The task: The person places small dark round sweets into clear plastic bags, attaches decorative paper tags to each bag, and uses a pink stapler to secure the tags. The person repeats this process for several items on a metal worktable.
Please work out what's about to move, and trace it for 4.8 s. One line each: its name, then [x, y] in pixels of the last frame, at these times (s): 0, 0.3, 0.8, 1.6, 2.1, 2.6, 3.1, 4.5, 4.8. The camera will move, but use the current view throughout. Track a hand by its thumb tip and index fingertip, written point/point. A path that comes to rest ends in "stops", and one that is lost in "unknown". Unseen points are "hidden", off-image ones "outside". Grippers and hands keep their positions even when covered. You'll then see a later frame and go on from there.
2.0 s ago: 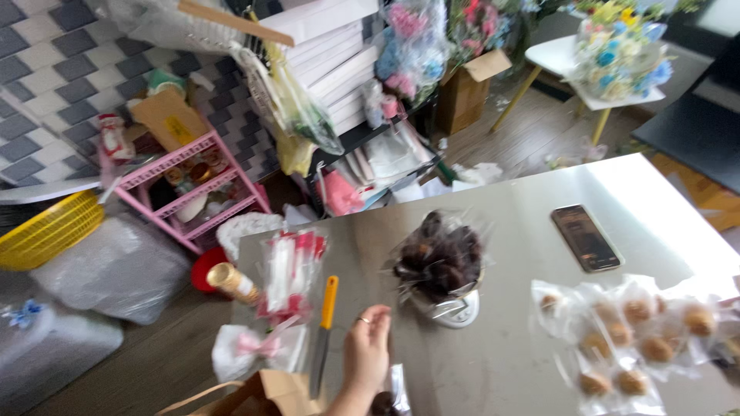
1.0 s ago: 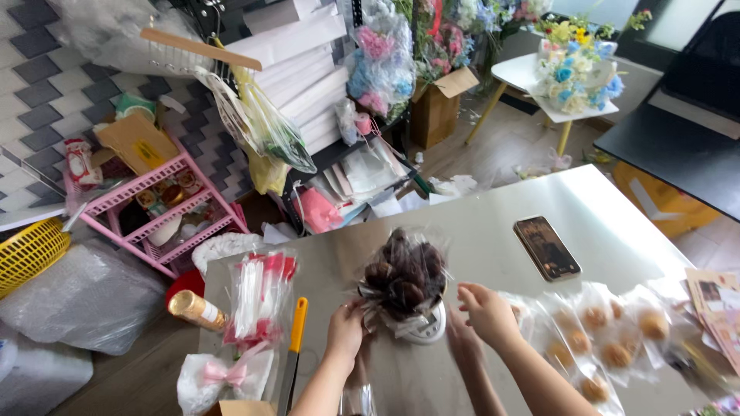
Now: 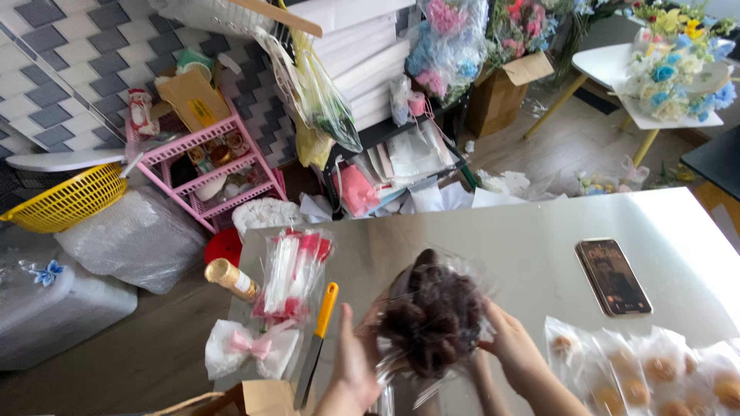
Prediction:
paper bowl of bagged dark sweets: [428, 317] [387, 349] [380, 346] [374, 343] stops
dark sweet in clear bag: hidden hidden hidden [400, 398] outside [449, 405] [431, 413] outside outside
pink cartoon paper tag: hidden hidden hidden hidden outside outside outside outside [550, 412]
left hand: [342, 306]/[394, 296] [301, 344]/[355, 328] [300, 344]/[349, 330] outside/[337, 398] [467, 404]/[476, 409] [435, 384]/[442, 385] [418, 385]/[426, 385] outside/[490, 414] outside/[433, 406]
right hand: [491, 305]/[473, 301] [448, 328]/[430, 323] [434, 327]/[422, 323] [421, 406]/[419, 398] outside/[632, 409] outside outside outside/[527, 409] outside

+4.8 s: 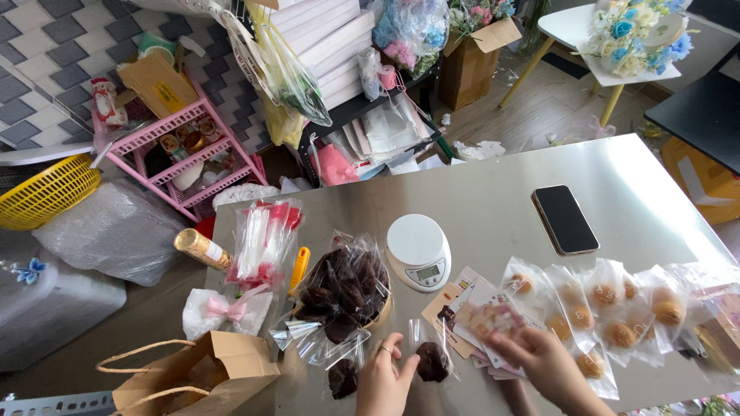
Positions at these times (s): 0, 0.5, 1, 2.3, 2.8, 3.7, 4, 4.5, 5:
dark sweet in clear bag: [431, 361] [436, 356] [443, 373] [443, 359] [432, 338] [435, 341] [442, 332] [432, 355] [411, 387]
pink cartoon paper tag: [490, 324] [472, 297] [455, 305] [445, 302] [433, 286] [439, 285] [452, 281] [504, 288] [504, 292]
left hand: [416, 354]/[401, 341] [419, 333]/[420, 338] [432, 329]/[433, 332] [431, 326]/[419, 304] [401, 296]/[416, 295] [380, 288]/[416, 283] [416, 311]/[430, 304] [416, 329]/[421, 331] [404, 361]/[404, 362]
right hand: [492, 343]/[507, 356] [472, 312]/[475, 316] [468, 318]/[461, 308] [451, 315]/[449, 301] [462, 321]/[461, 318] [464, 291]/[457, 292] [472, 288]/[470, 296] [517, 298]/[516, 301] [527, 307]/[521, 310]

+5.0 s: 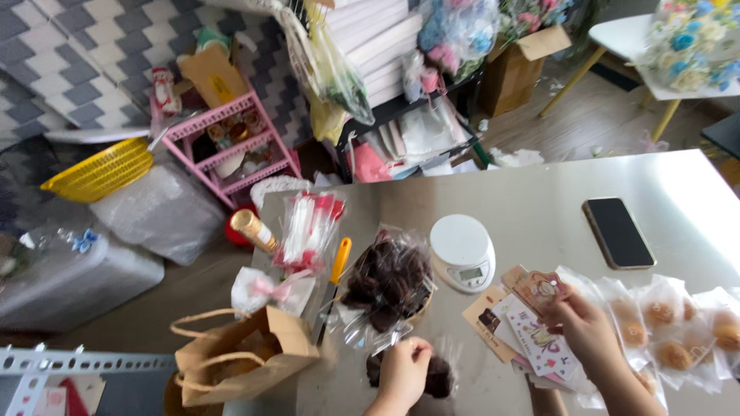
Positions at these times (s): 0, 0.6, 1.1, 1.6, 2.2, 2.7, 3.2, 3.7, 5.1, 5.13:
dark sweet in clear bag: [436, 376] [464, 357] [487, 369] [491, 387] [496, 382] [484, 388] [485, 387] [493, 378] [510, 366] [514, 357]
pink cartoon paper tag: [536, 289] [533, 394] [534, 383] [570, 406] [562, 402] [541, 303] [507, 322] [523, 315] [522, 310] [526, 315]
left hand: [430, 350]/[429, 352] [440, 324]/[448, 335] [458, 316]/[470, 315] [479, 337]/[487, 344] [479, 331]/[472, 321] [470, 345]/[469, 341] [477, 332]/[473, 325] [470, 330]/[470, 325] [477, 325]/[484, 322] [486, 329]/[489, 323]
right hand: [556, 308]/[550, 310] [503, 338]/[491, 319] [525, 329]/[513, 316] [535, 353]/[532, 351] [524, 350]/[531, 355] [551, 312]/[545, 322] [530, 353]/[529, 317] [536, 351]/[526, 319] [554, 338]/[549, 324] [555, 336]/[553, 321]

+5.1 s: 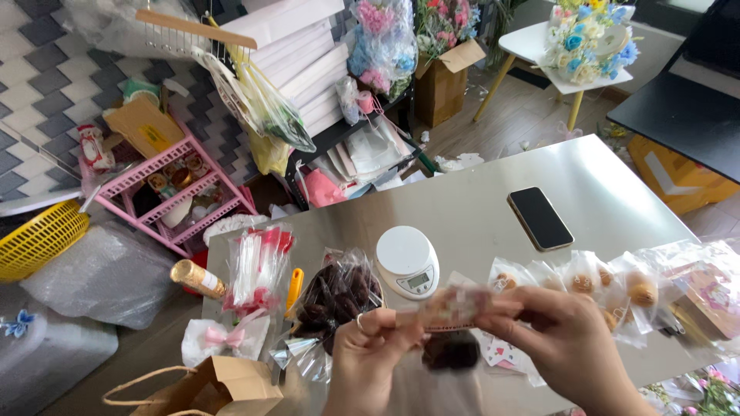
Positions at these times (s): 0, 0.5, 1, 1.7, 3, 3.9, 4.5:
dark sweet in clear bag: [450, 350] [476, 345] [465, 336] [431, 319] [456, 349] [437, 371] [419, 326]
pink cartoon paper tag: [456, 309] [478, 388] [468, 321] [415, 278] [451, 288] [427, 307] [422, 278]
pink stapler: hidden hidden hidden hidden [567, 312] [550, 311] [477, 300]
left hand: [418, 328]/[422, 322] [458, 385]/[450, 390] [432, 330]/[443, 317] [420, 291]/[423, 283] [451, 304]/[459, 294] [432, 325]/[442, 317] [422, 291]/[422, 305]
right hand: [485, 323]/[483, 310] [547, 395]/[541, 386] [501, 326]/[502, 311] [633, 304]/[633, 293] [582, 322]/[564, 304] [513, 334]/[522, 293] [459, 314]/[452, 285]

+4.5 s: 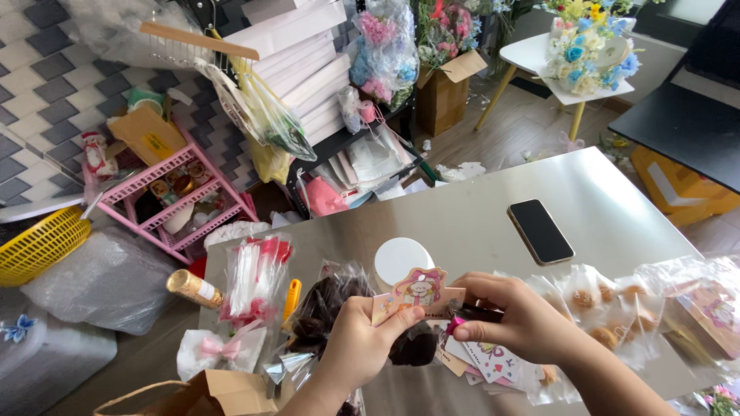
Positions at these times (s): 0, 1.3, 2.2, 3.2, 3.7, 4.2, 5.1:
dark sweet in clear bag: [414, 346] [424, 399] [403, 386] [447, 327] [450, 262] [471, 251] [471, 251]
pink cartoon paper tag: [417, 297] [469, 375] [445, 414] [473, 286] [450, 230] [465, 225] [465, 225]
pink stapler: [472, 320] [461, 308] [481, 379] [561, 255] hidden hidden [530, 293]
white patterned paper tag: [494, 358] [494, 358] [494, 358] [494, 358] [494, 358] [494, 358] [496, 318]
left hand: [417, 310]/[417, 324] [451, 381]/[431, 373] [444, 380]/[430, 366] [451, 293]/[455, 292] [438, 232]/[446, 235] [392, 264]/[389, 252] [317, 302]/[309, 281]
right hand: [454, 334]/[447, 304] [441, 351]/[448, 317] [485, 414]/[476, 379] [569, 265]/[551, 256] unknown

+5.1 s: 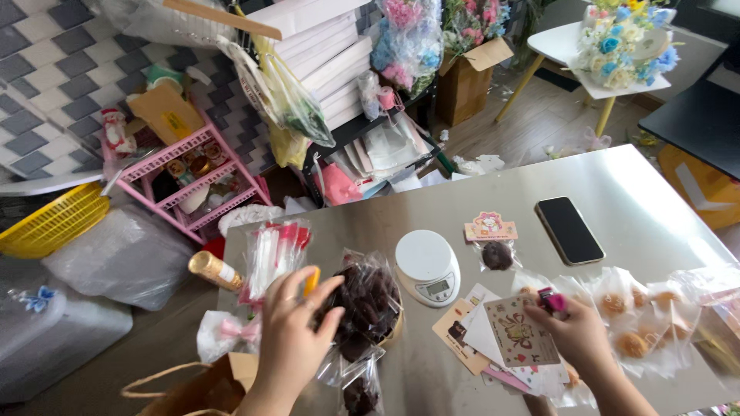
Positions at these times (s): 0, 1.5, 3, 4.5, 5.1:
pink stapler: [552, 303] [528, 322] [480, 360] hidden [502, 361]
white patterned paper tag: [520, 330] [459, 329] [444, 330] [485, 300] [479, 282]
dark sweet in clear bag: hidden hidden [328, 319] [434, 401] [415, 386]
left hand: [338, 309]/[331, 288] [431, 354]/[429, 329] [300, 302]/[310, 301] [416, 352]/[407, 342] [403, 348]/[406, 348]
right hand: [530, 312]/[539, 318] [481, 335]/[495, 323] [478, 358]/[492, 330] [456, 357]/[451, 347] [477, 279]/[489, 267]

